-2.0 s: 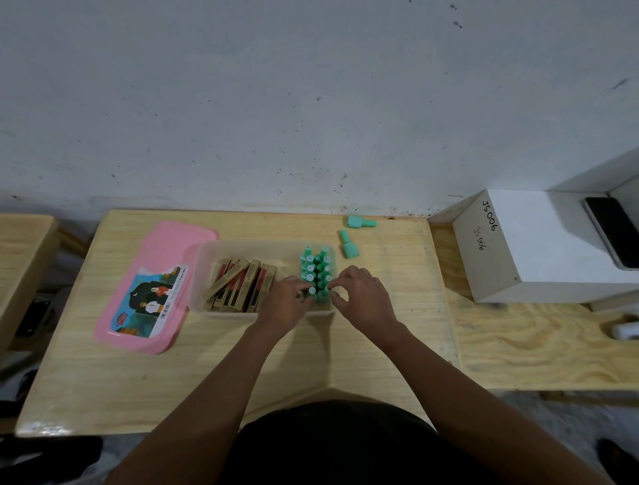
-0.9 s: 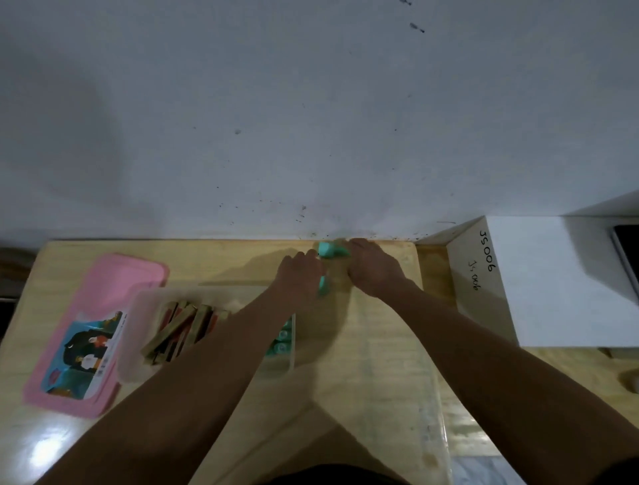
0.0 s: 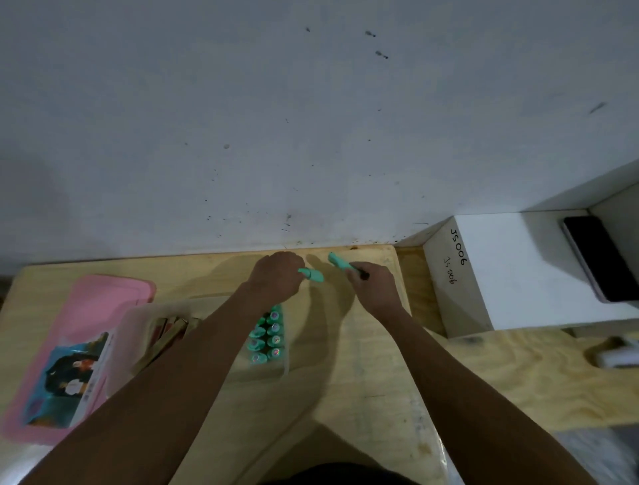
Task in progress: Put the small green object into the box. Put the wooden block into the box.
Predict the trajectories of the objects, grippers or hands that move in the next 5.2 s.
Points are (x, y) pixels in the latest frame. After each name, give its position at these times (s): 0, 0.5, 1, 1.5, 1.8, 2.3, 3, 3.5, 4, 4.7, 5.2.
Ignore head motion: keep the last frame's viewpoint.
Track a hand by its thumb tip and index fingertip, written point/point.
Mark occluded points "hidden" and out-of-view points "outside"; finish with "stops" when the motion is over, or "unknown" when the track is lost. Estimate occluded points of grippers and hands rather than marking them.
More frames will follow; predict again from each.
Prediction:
small green bottle: (312, 274) (278, 298) (222, 351) (230, 373) (237, 377) (248, 373) (251, 373) (254, 374) (253, 374) (253, 375) (248, 383)
small green bottle: (340, 263) (323, 297) (266, 365) (264, 367) (263, 371) (266, 374) stops
left hand: (302, 269)/(302, 267) (272, 292)/(263, 296) (228, 340)/(219, 338) (237, 364)/(227, 368) (245, 374)/(234, 374) (264, 380)/(246, 379) (261, 377)/(254, 373) (260, 376)/(252, 374) (255, 376)/(251, 373) (258, 377)/(252, 373) (224, 365)/(219, 358)
right hand: (350, 267)/(349, 261) (338, 283)/(336, 291) (271, 352)/(281, 347) (269, 363)/(277, 352) (270, 361)/(274, 353) (270, 365)/(276, 356) (253, 352)/(255, 345) (273, 362)/(275, 353) (270, 372)/(274, 362) (270, 370)/(277, 365) (273, 354)/(279, 342)

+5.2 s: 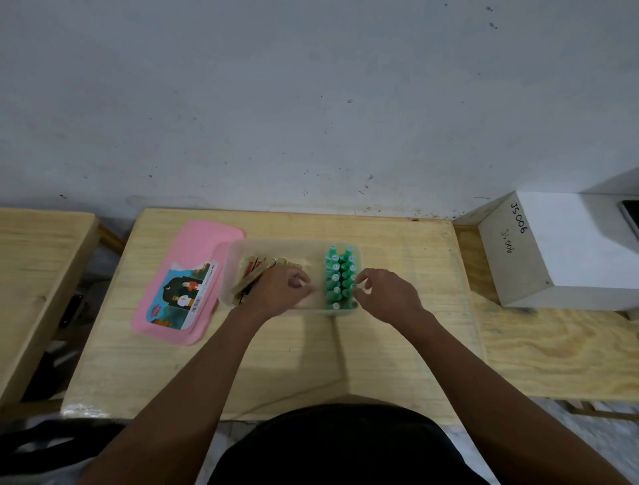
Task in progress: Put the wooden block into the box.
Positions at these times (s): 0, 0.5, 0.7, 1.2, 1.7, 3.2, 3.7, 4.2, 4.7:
wooden block with red and black stripe: (254, 275) (254, 275) (248, 279) (252, 281) (243, 270) (232, 276) stops
left hand: (317, 286)/(310, 283) (225, 267)/(226, 287) (226, 272)/(228, 275) (228, 272)/(228, 270) stops
right hand: (354, 285)/(357, 280) (285, 283)/(283, 282) (263, 276)/(255, 270) (257, 280)/(255, 266) (237, 265)/(248, 252) (238, 276)/(250, 287) (240, 272)/(247, 279) (244, 275)/(243, 278) (259, 268)/(254, 272)

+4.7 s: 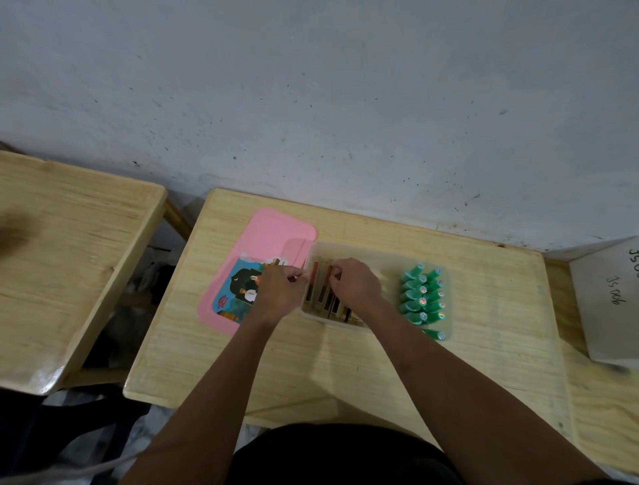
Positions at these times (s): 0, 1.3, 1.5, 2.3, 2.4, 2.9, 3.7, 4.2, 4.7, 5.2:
wooden block with red and black stripe: hidden hidden hidden hidden hidden hidden (337, 299) (333, 294) (327, 289) (327, 286)
right hand: (336, 274)/(328, 277) (333, 290)/(335, 263) (327, 289)/(337, 268) (329, 262)/(333, 256) (325, 266)/(329, 259) (326, 266)/(331, 261) (344, 264)/(336, 258) (338, 289)/(335, 270) (331, 283)/(338, 286) (336, 268)/(335, 278)

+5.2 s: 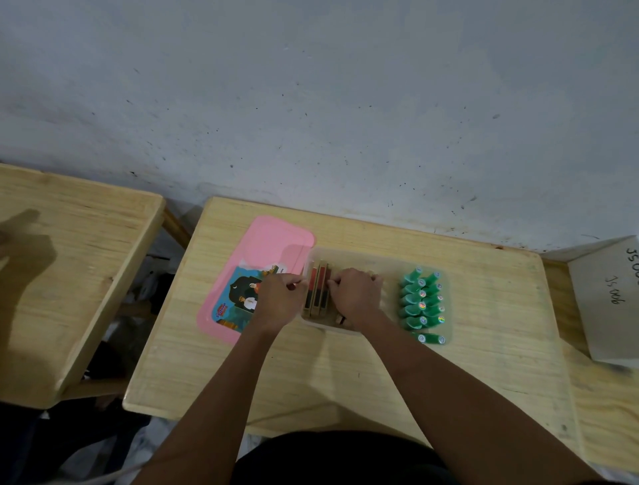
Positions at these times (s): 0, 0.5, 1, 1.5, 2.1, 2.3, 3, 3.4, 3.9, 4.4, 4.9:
wooden block with red and black stripe: hidden hidden (347, 309) (363, 285) (348, 285) (348, 283) (327, 294) stops
right hand: (335, 274)/(334, 284) (334, 270)/(329, 260) (353, 263)/(346, 252) (356, 286)/(372, 275) (356, 279)/(339, 284) (347, 272)/(339, 287) (331, 277)/(333, 292) (333, 271)/(332, 264) (329, 276)/(327, 265) (332, 276)/(331, 265) (330, 273)/(327, 273)

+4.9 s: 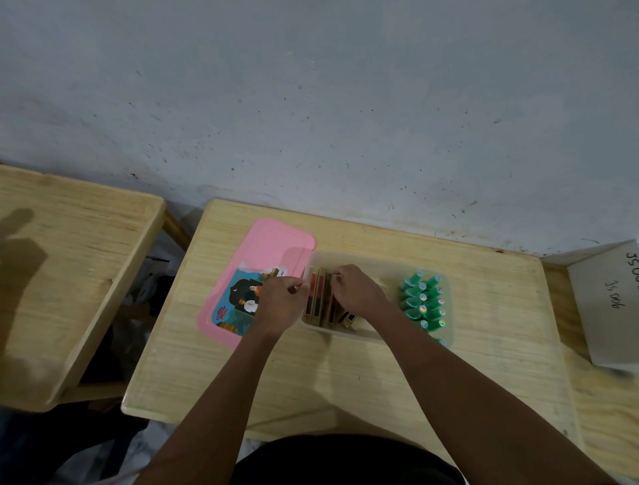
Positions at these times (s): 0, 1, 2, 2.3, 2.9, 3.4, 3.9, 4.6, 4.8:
wooden block with red and black stripe: hidden hidden (355, 305) (344, 300) (339, 298) (343, 294) (346, 293) (338, 296) (335, 296)
right hand: (331, 276)/(328, 276) (329, 286)/(330, 285) (365, 298)/(370, 312) (344, 304)/(353, 305) (337, 291)/(343, 287) (332, 294)/(345, 303) (344, 292)/(353, 287) (341, 296)/(343, 314) (336, 297)/(333, 304)

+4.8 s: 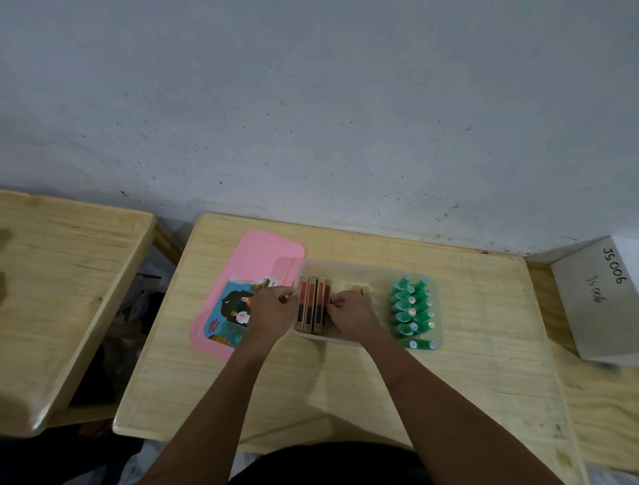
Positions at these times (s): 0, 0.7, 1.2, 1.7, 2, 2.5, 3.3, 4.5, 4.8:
wooden block with red and black stripe: (356, 290) (356, 290) (358, 299) (355, 296) (347, 301) (340, 304) (327, 306) stops
wooden block with red and black stripe: (365, 292) (365, 292) (365, 292) (365, 292) (365, 292) (365, 292) (365, 292) (354, 296) (351, 297)
right hand: (328, 304)/(325, 311) (316, 300)/(333, 287) (354, 309)/(366, 297) (354, 306)/(353, 297) (346, 309)/(351, 304) (336, 291)/(340, 307) (325, 297)/(328, 277) (364, 294)/(371, 285) (351, 303)/(351, 287)

